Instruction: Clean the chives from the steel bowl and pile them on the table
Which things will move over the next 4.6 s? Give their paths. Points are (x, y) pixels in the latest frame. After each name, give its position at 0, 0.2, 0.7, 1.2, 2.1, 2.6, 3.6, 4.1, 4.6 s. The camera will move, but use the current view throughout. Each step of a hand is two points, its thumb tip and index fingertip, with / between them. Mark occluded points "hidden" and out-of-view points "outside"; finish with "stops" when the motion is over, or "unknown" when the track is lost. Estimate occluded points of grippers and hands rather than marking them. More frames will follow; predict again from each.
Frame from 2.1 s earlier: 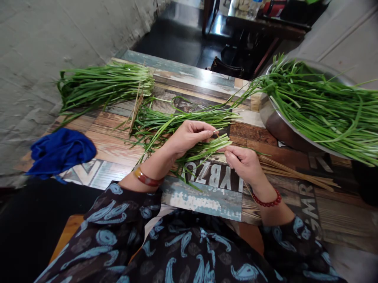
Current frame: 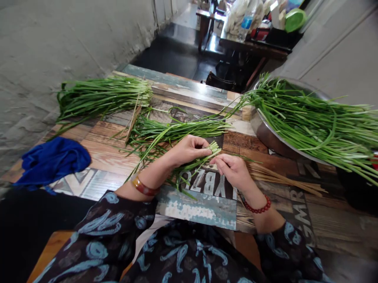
small bunch of chives: (198, 161) (198, 161) (197, 154) (199, 151) (203, 156) (204, 156) (203, 158) stops
left hand: (215, 153)/(208, 157) (215, 151)/(208, 155) (212, 131)/(213, 130) (211, 129)/(207, 130) (214, 144)/(213, 145) (213, 142)/(212, 146) (213, 143)/(213, 145) (213, 144)/(212, 146) (214, 148)/(209, 152)
right hand: (216, 160)/(210, 166) (215, 159)/(209, 165) (218, 156)/(212, 161) (218, 154)/(212, 156) (221, 156)/(215, 161) (222, 156)/(216, 159) (221, 157)/(215, 161) stops

